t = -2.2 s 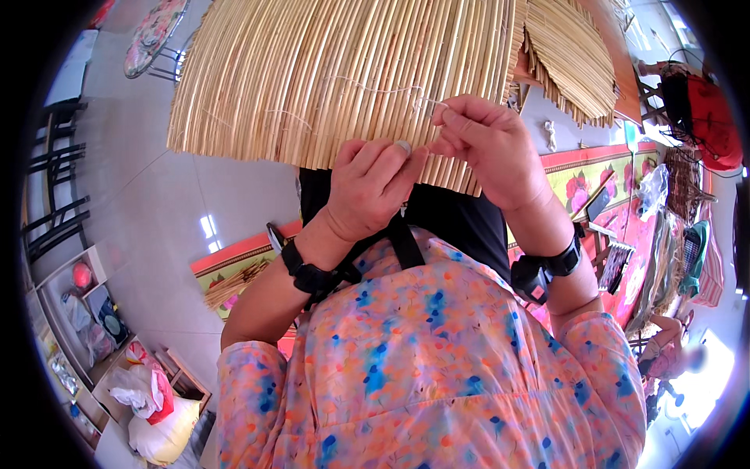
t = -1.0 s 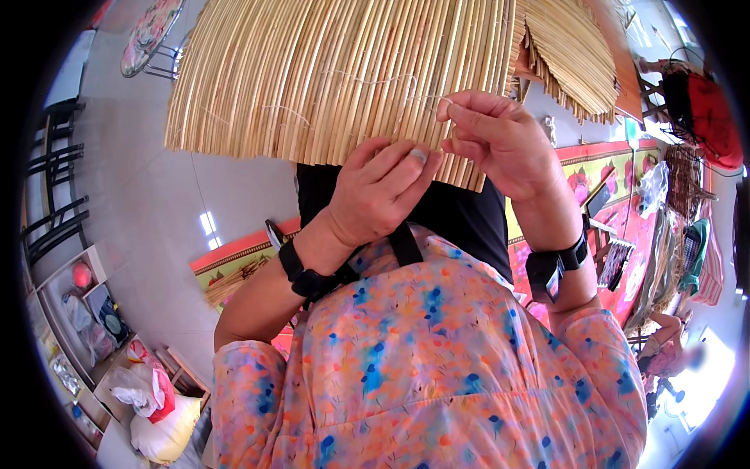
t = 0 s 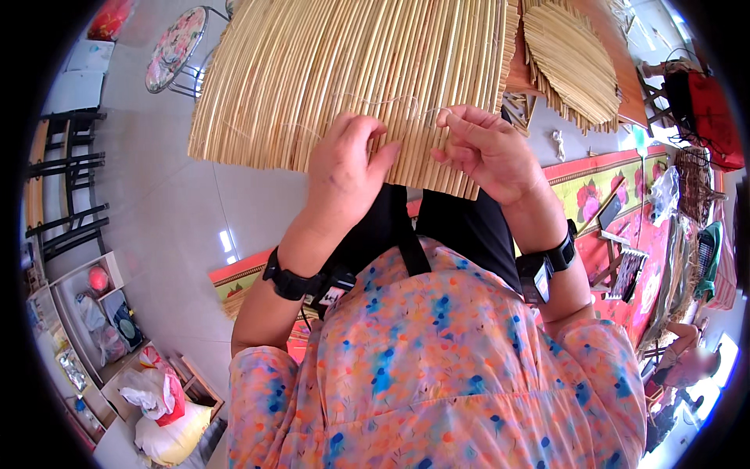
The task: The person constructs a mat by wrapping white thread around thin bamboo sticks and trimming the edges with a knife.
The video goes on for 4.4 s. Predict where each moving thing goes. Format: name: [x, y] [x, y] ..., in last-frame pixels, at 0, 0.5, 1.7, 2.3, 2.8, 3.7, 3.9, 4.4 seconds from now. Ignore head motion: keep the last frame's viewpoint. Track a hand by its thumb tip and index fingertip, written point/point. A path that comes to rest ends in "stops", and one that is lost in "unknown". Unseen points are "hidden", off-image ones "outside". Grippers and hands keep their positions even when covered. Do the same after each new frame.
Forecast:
large rectangular bamboo stick mat: [357, 73] [367, 56] [367, 56] [413, 63] [411, 30] [555, 41] [516, 73] [470, 67]
white thread with needle: [404, 100] [423, 108] [406, 129] [461, 115] [475, 125] [591, 156] [522, 144] [435, 83]
left hand: [395, 145]/[380, 132] [399, 110]/[393, 114] [417, 82]/[427, 74] [455, 1]/[466, 6] [475, 4]/[477, 8] [531, 10]/[532, 17] [443, 41]/[452, 45] outside
right hand: [450, 113]/[437, 121] [456, 122]/[441, 123] [524, 136]/[511, 154] [424, 168]/[417, 147] [457, 145]/[448, 120] [602, 138]/[597, 118] [553, 144]/[547, 127] [538, 131]/[541, 132]

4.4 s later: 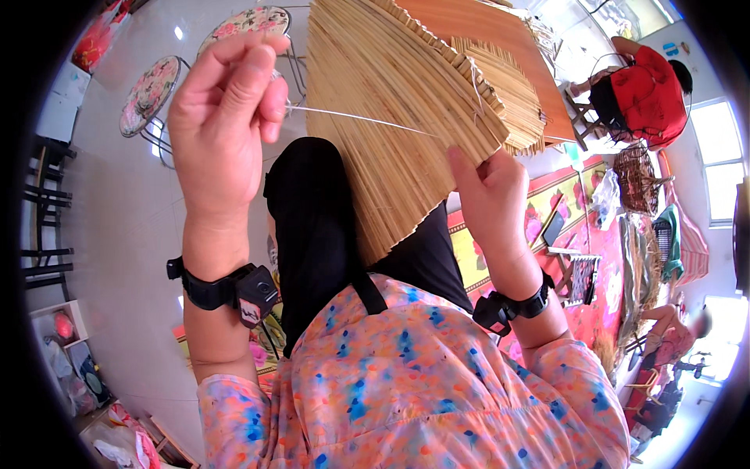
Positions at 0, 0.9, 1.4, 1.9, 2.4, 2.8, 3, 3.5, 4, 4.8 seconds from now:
large rectangular bamboo stick mat: [393, 111] [372, 100] [374, 93] [374, 90] [366, 76] [346, 97] [342, 95] [298, 115] [346, 96] [361, 104]
white thread with needle: [357, 117] [409, 141] [411, 143] [413, 142] [353, 155] [335, 162] [330, 172] [407, 114] [335, 169] [361, 159]
left hand: [252, 48]/[277, 37] [368, 159]/[380, 144] [373, 158]/[388, 144] [361, 166]/[381, 148] [320, 159]/[343, 146] [263, 183]/[271, 170] [269, 182]/[271, 168] [270, 187]/[271, 171] [274, 192]/[277, 162] [313, 184]/[346, 166]
right hand: [452, 152]/[456, 155] [453, 154]/[455, 139] [447, 153]/[455, 143] [439, 154]/[446, 141] [381, 183]/[401, 134] [363, 220]/[369, 154] [369, 195]/[366, 155] [443, 94]/[427, 81] [370, 234]/[380, 163] [369, 222]/[393, 157]

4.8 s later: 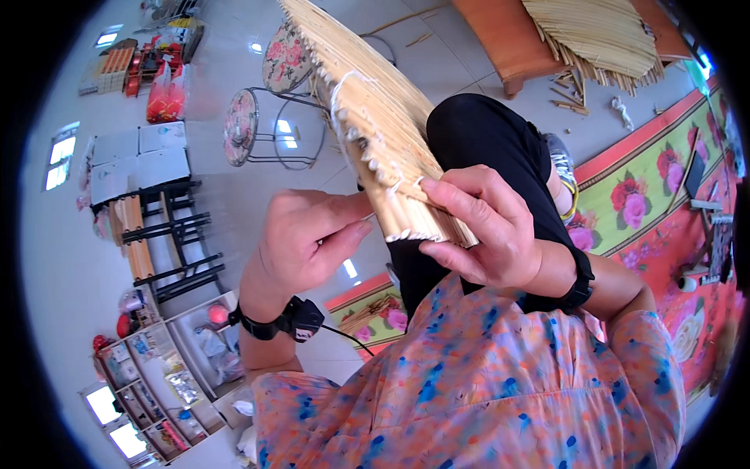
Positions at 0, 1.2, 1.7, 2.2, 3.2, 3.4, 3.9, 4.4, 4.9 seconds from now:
large rectangular bamboo stick mat: [381, 123] [402, 119] [400, 120] [396, 123] [385, 126] [369, 116] [383, 130] [379, 123] [377, 121]
white thread with needle: [404, 183] [403, 194] [418, 185] [420, 186] [416, 188] [395, 202] [400, 195] [394, 200] [401, 194]
left hand: [361, 223]/[382, 202] [368, 216]/[388, 197] [377, 202]/[396, 180] [378, 202]/[396, 181] [378, 205]/[393, 187] [365, 214]/[380, 198] [335, 227]/[348, 216] [322, 219]/[335, 214] [344, 212]/[355, 202]
right hand: [432, 242]/[428, 180] [478, 178]/[477, 164] [475, 179]/[474, 156] [471, 179]/[470, 160] [451, 185]/[451, 167] [426, 224]/[428, 184] [424, 262]/[420, 198] [428, 261]/[419, 212] [430, 258]/[417, 208]

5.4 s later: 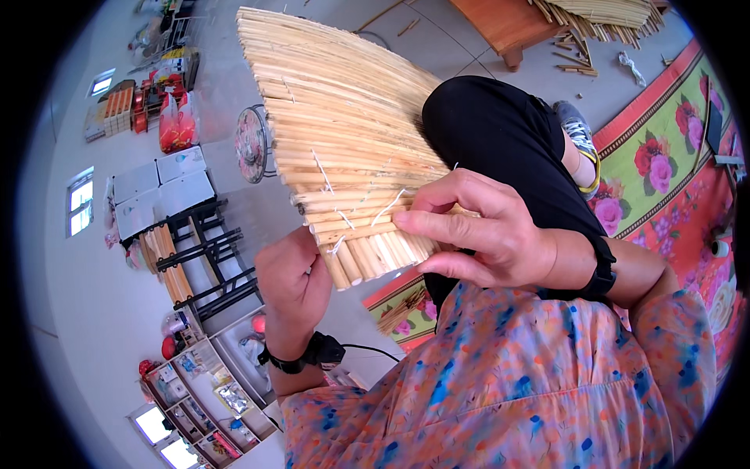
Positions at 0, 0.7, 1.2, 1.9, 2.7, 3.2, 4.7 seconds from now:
large rectangular bamboo stick mat: [346, 138] [347, 135] [348, 133] [345, 135] [337, 134] [358, 126] [379, 144]
white thread with needle: [389, 205] [393, 202] [393, 206] [393, 209] [404, 210] [438, 204] hidden
left hand: [325, 245]/[333, 229] [328, 241]/[341, 222] [343, 239]/[351, 221] [346, 245]/[335, 227] [302, 223]/[277, 200] [307, 133]/[319, 101] [401, 216]/[401, 196]
right hand: [427, 263]/[400, 216] [429, 268]/[402, 218] [426, 265]/[399, 221] [422, 268]/[390, 221] [417, 260]/[384, 223] [406, 249]/[380, 231] [469, 209]/[462, 212]

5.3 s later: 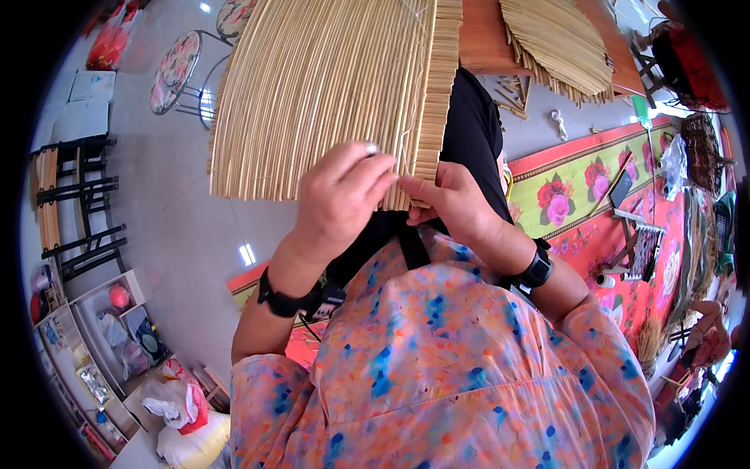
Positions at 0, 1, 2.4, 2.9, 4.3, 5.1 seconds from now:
large rectangular bamboo stick mat: [340, 88] [343, 91] [342, 91] [358, 90] [337, 106] [257, 65]
white thread with needle: [401, 152] [403, 159] [399, 141] [372, 127] [368, 109] [278, 51]
left hand: [385, 169]/[384, 164] [401, 168]/[397, 153] [415, 52]/[418, 64] [329, 27]/[346, 42] [382, 230]/[385, 168] [275, 166]/[270, 145]
right hand: [402, 176]/[397, 187] [401, 187]/[402, 195] [402, 182]/[399, 182] [399, 186]/[400, 179] [421, 196]/[405, 173] [356, 152]/[293, 127]

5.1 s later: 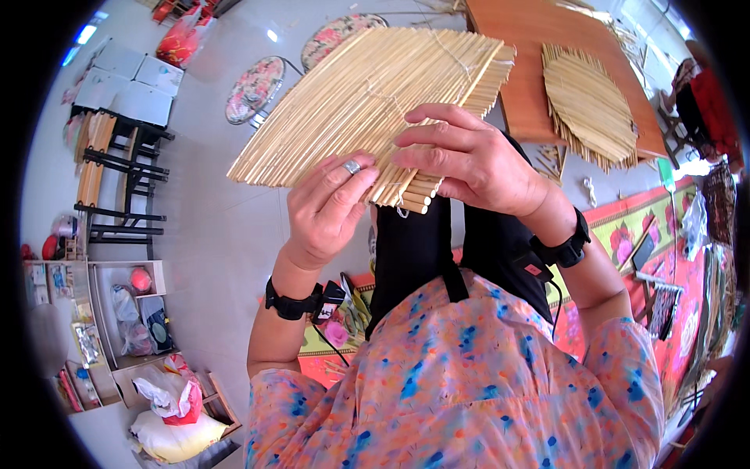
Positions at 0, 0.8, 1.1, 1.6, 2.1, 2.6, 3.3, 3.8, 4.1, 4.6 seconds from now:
large rectangular bamboo stick mat: [375, 106] outside outside outside [401, 65] [390, 100] [418, 89] [421, 77] [438, 78] [449, 78]
white thread with needle: [384, 98] outside outside outside [378, 19] [385, 46] [405, 23] [402, 5] [429, 1] [418, 6]
left hand: [367, 186]/[376, 166] outside unknown
right hand: [434, 187]/[400, 156] outside outside unknown

